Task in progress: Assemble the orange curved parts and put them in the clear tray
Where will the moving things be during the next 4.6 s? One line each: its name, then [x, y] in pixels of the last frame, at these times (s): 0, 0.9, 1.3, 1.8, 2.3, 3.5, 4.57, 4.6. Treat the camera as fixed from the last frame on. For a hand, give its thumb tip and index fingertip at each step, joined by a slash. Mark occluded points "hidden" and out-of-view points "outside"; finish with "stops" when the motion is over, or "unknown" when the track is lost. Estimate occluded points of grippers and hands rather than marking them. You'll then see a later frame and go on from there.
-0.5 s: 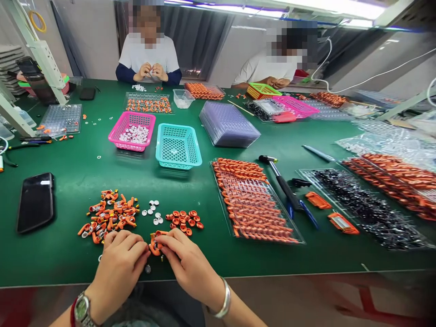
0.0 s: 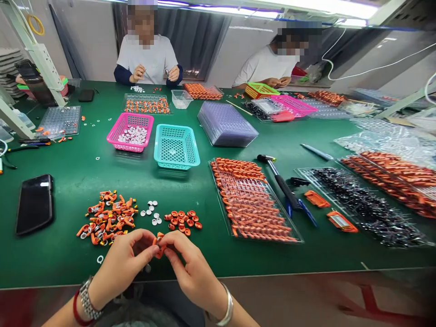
orange curved part with yellow tip: hidden [165, 237] [167, 254] [168, 272] [173, 293] [179, 317] [176, 326] [176, 326]
orange curved part: [158, 245] [141, 234] [147, 228] stops
left hand: [160, 247]/[161, 248] [145, 239]/[147, 232] [160, 254]/[155, 256] [156, 275]/[159, 279] [172, 291]/[165, 285] [162, 298]/[172, 323] [167, 299]/outside [167, 299]/outside
right hand: [168, 248]/[160, 250] [166, 242]/[162, 236] [169, 257]/[164, 254] [172, 273]/[166, 276] [178, 292]/[167, 290] [180, 315]/[174, 319] outside outside

